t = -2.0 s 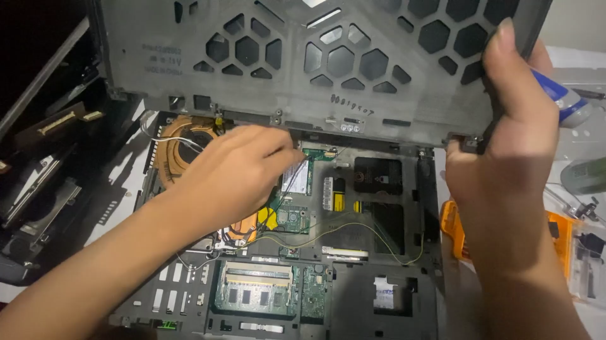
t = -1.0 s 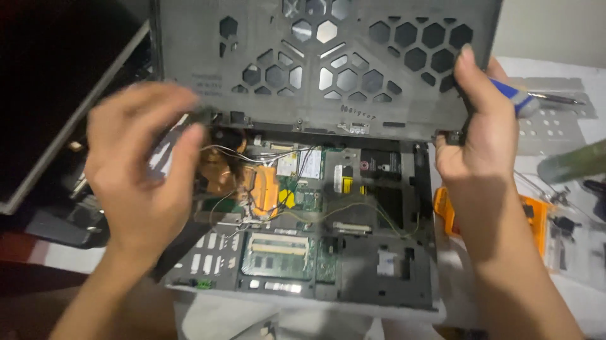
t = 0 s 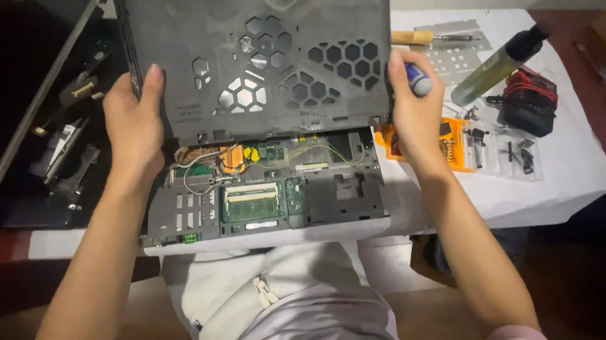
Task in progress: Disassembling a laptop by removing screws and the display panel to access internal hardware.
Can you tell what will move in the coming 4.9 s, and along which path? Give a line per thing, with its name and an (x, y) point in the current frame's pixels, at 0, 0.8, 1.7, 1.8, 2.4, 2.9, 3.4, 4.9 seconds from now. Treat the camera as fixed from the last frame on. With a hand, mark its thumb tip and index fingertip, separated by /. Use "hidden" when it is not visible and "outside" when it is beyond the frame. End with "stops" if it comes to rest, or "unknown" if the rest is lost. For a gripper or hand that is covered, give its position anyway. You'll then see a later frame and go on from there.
gray laptop display lid with hexagonal cutouts: (260, 49) (256, 64) (264, 66) (266, 66) (275, 65) stops
blue and gray screwdriver: (416, 78) (514, 136) (470, 134) (470, 134) (471, 137) (485, 143) (487, 142) (501, 173)
small black plastic hinge cover: hidden (448, 125) (442, 123) (442, 123) (426, 127) (435, 133) (438, 133) (437, 125)
left hand: (154, 65)/(163, 82) (172, 87)/(163, 81) (181, 99)/(170, 86) (181, 99)/(173, 86) (410, 154)/(422, 113) (419, 138)/(426, 130) (422, 133)/(421, 132) (429, 132)/(420, 128)
right hand: (393, 56)/(387, 61) (536, 113)/(491, 105) (440, 129)/(445, 125) (442, 129)/(446, 128) (431, 131)/(450, 131) (439, 133)/(459, 130) (436, 126)/(461, 128) (548, 184)/(482, 155)

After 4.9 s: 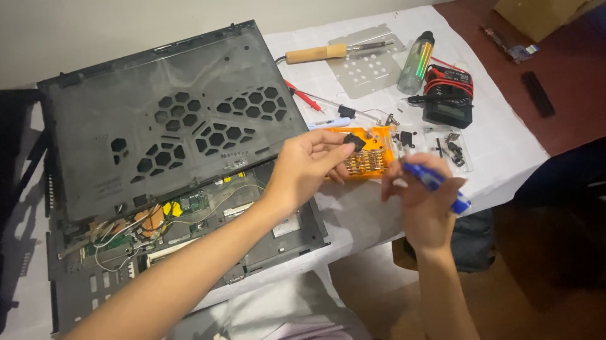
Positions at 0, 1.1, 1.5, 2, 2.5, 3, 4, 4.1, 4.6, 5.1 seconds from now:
blue and gray screwdriver: (426, 177) (429, 203) (424, 198) (388, 208) (383, 208) (387, 212) (388, 167) (382, 170) (366, 172) (364, 174)
left hand: (350, 149)/(346, 143) (348, 142)/(354, 142) (345, 140)/(349, 137) (344, 138)/(347, 143) (343, 138)/(344, 143) (347, 145)/(345, 148) (363, 211)/(369, 197) (361, 203)/(368, 197) (354, 205)/(355, 207) (359, 201)/(357, 205)
right hand: (467, 183)/(408, 160) (405, 195)/(402, 179) (405, 226)/(419, 170) (386, 214)/(372, 210) (374, 217)/(376, 214) (385, 215)/(375, 213) (377, 168)/(382, 155) (372, 169)/(377, 157) (365, 170)/(366, 166) (368, 176)/(365, 171)

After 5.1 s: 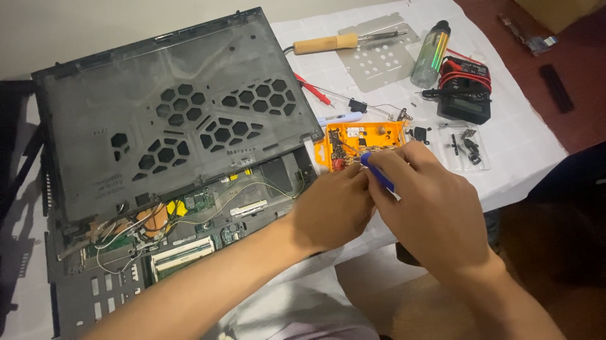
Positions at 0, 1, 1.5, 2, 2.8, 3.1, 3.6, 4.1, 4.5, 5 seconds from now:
blue and gray screwdriver: (376, 171) (377, 168) (375, 168) (375, 167) (379, 161) (409, 151) (445, 183) (420, 190) (418, 192) (409, 198)
small black plastic hinge cover: hidden hidden hidden hidden hidden hidden (368, 148) (355, 123) stops
left hand: (368, 199)/(365, 203) (371, 199)/(374, 198) (368, 200)/(370, 200) (369, 201)/(372, 201) (378, 200)/(378, 195) (354, 209)/(383, 193) (372, 166)/(377, 134) (353, 129)/(368, 120) (346, 125)/(369, 125) (344, 126)/(354, 144)
right hand: (380, 174)/(378, 168) (378, 174)/(376, 162) (374, 172)/(374, 163) (375, 171)/(373, 161) (378, 163)/(379, 155) (388, 155)/(399, 134) (467, 188)/(441, 169) (424, 203)/(421, 177) (423, 204)/(419, 180) (398, 202)/(409, 207)

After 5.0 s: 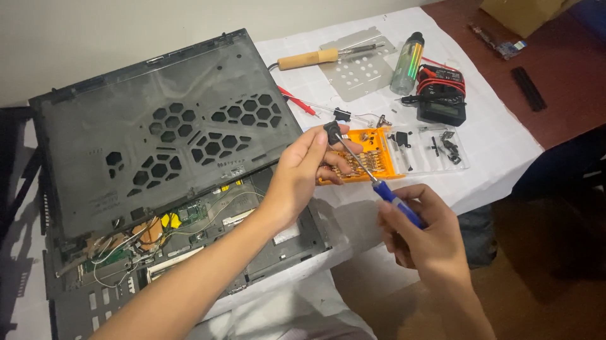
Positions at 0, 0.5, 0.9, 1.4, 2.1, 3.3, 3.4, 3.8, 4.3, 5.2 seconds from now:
blue and gray screwdriver: (391, 198) (381, 200) (380, 201) (396, 189) (464, 168) (364, 85) (362, 85) (366, 85) (368, 85) (374, 88)
small black plastic hinge cover: (332, 131) (330, 131) (332, 132) (330, 130) (355, 161) (377, 202) stops
left hand: (326, 134)/(336, 150) (323, 133)/(339, 144) (325, 133)/(334, 150) (328, 137)/(338, 135) (352, 169)/(366, 162) (372, 208)/(375, 199) stops
right hand: (382, 202)/(392, 207) (375, 209)/(388, 207) (394, 197)/(380, 191) (396, 202)/(391, 193) (471, 167)/(472, 168) (353, 86)/(357, 90) (354, 87)/(357, 88) (359, 87)/(359, 83) (360, 89)/(361, 83) (361, 86)/(365, 84)

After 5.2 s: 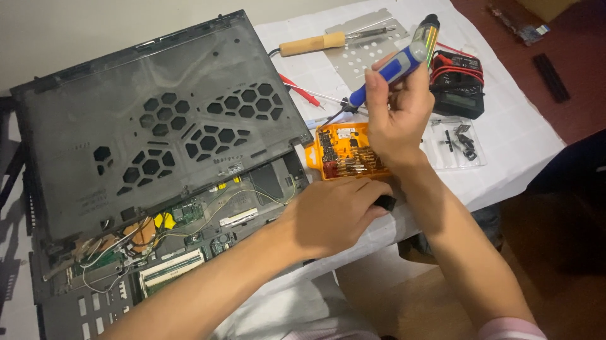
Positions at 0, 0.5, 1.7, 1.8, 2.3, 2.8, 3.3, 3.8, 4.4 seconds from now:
blue and gray screwdriver: (387, 75) (378, 76) (381, 81) (381, 80) (385, 81) (386, 80) (382, 90) (480, 60) (453, 85)
small black plastic hinge cover: (385, 202) (386, 202) (386, 202) (386, 202) (386, 202) (385, 202) (385, 203) (366, 118) (358, 81)
left hand: (380, 210)/(385, 195) (381, 210)/(385, 196) (380, 210)/(386, 195) (380, 211)/(386, 195) (381, 211)/(386, 195) (380, 208)/(384, 195) (384, 214)/(386, 194) (372, 131)/(368, 108) (361, 92)/(360, 82)
right hand: (373, 72)/(376, 71) (361, 76)/(369, 73) (362, 80)/(373, 81) (363, 79)/(375, 81) (366, 80)/(376, 81) (367, 78)/(379, 81) (363, 91)/(378, 88) (507, 39)/(491, 41) (440, 68)/(455, 58)

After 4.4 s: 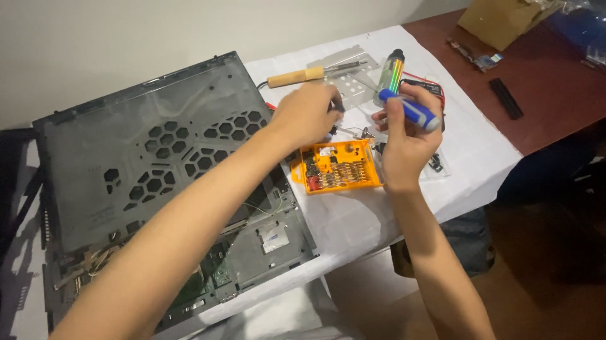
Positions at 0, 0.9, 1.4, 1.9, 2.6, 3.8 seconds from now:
gray laptop display lid with hexagonal cutouts: (159, 142) (169, 143) (161, 124) (121, 51) (154, 97) (146, 39)
blue and gray screwdriver: (405, 108) (296, 118) (292, 110) (264, 62) (256, 83) (295, 52)
left hand: (337, 115)/(337, 107) (71, 191)/(24, 179) (38, 163)/(3, 161) outside (71, 113)/(46, 114) outside
right hand: (393, 95)/(405, 87) (265, 109)/(267, 103) (272, 102)/(261, 96) (242, 58)/(233, 50) (244, 87)/(233, 83) (253, 45)/(268, 37)

